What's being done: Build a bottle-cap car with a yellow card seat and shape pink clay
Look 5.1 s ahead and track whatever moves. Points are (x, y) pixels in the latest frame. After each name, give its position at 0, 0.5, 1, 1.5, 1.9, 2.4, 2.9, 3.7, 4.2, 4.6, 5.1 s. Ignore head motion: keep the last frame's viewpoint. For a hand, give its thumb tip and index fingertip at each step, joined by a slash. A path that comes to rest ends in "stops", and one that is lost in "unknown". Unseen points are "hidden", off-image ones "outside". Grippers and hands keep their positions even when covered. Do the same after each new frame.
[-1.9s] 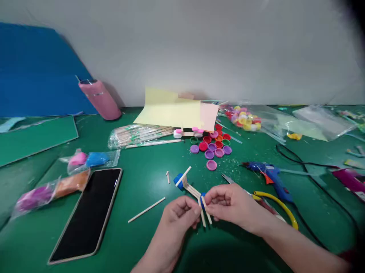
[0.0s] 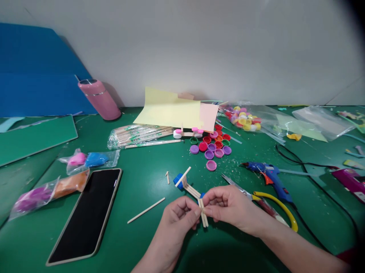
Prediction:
bundle of short wooden sticks: (203, 213) (203, 213) (203, 213) (203, 213) (203, 213) (203, 213) (204, 213) (204, 220) (206, 224) stops
left hand: (203, 208)/(199, 218) (203, 208)/(199, 218) (203, 206)/(199, 217) (203, 207)/(199, 217) (204, 208)/(199, 219) (204, 208)/(199, 220) (204, 208)/(200, 218) (203, 213)/(200, 221) (205, 217)/(201, 223) stops
right hand: (202, 217)/(200, 210) (202, 218)/(200, 211) (202, 217)/(201, 211) (202, 217)/(200, 210) (202, 217)/(201, 211) (202, 217)/(202, 210) (202, 215)/(202, 211) (210, 247)/(198, 203) (212, 253)/(199, 210) (212, 252)/(200, 213) (213, 255)/(201, 214)

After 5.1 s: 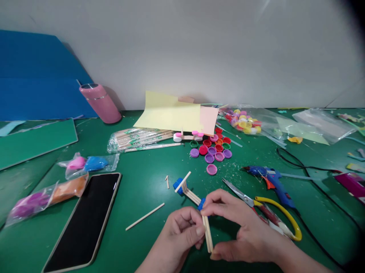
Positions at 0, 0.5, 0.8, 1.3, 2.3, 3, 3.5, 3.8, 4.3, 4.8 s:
bundle of short wooden sticks: (208, 234) (208, 234) (206, 230) (210, 232) (202, 221) (199, 217) (198, 214) (198, 214) (199, 215) (201, 217)
left hand: (208, 227)/(202, 233) (208, 228)/(203, 234) (206, 223)/(201, 231) (213, 229)/(205, 235) (203, 214)/(199, 223) (199, 210)/(197, 219) (197, 209)/(196, 219) (198, 212)/(196, 218) (198, 215)/(198, 217) (200, 219)/(200, 219)
right hand: (214, 266)/(202, 222) (214, 266)/(201, 222) (218, 271)/(201, 206) (221, 244)/(207, 217) (215, 223)/(207, 208) (213, 235)/(212, 224) (205, 229)/(215, 240) (206, 226)/(217, 238) (207, 227)/(217, 237) (210, 227)/(218, 232)

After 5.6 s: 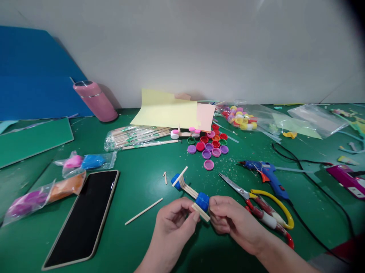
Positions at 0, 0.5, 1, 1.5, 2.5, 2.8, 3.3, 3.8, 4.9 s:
bundle of short wooden sticks: (201, 212) (198, 211) (200, 219) (200, 221) (200, 223) (202, 216) (205, 217) (203, 214) (202, 210)
left hand: (200, 211)/(198, 215) (198, 206)/(195, 214) (201, 211)/(200, 217) (200, 212)/(201, 220) (206, 221)/(209, 220) (209, 222)/(216, 222) (211, 221)/(220, 223) (209, 219)/(212, 230) (206, 208)/(206, 230)
right hand: (210, 210)/(221, 217) (217, 199)/(214, 213) (207, 240)/(200, 199) (211, 213)/(202, 199) (205, 245)/(195, 206) (209, 232)/(199, 204) (207, 222)/(201, 220) (207, 215)/(198, 209) (206, 205)/(202, 210)

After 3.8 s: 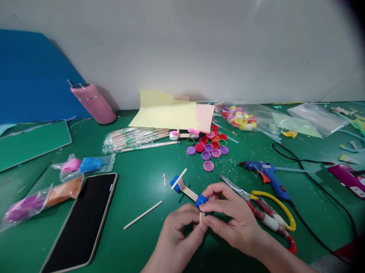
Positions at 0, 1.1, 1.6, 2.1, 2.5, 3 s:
bundle of short wooden sticks: (202, 218) (201, 213) (178, 213) (173, 216) stops
left hand: (208, 223)/(212, 234) (205, 211)/(205, 234) (177, 222)/(177, 213) outside (150, 203)/(152, 213) (166, 123)/(165, 124)
right hand: (206, 219)/(198, 212) (206, 208)/(201, 214) (221, 207)/(214, 207) outside (282, 161)/(281, 148) (264, 169)/(259, 158)

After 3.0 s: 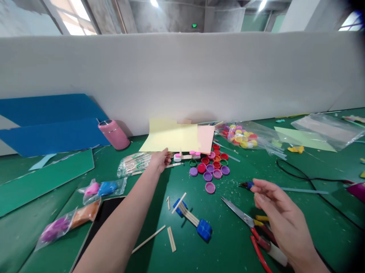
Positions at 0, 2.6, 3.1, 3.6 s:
yellow card sheet: (170, 137) (135, 224) (140, 205) (117, 229)
right hand: (258, 194)/(254, 183) (222, 215)/(215, 205) (218, 196)/(209, 183) (211, 171)/(201, 165)

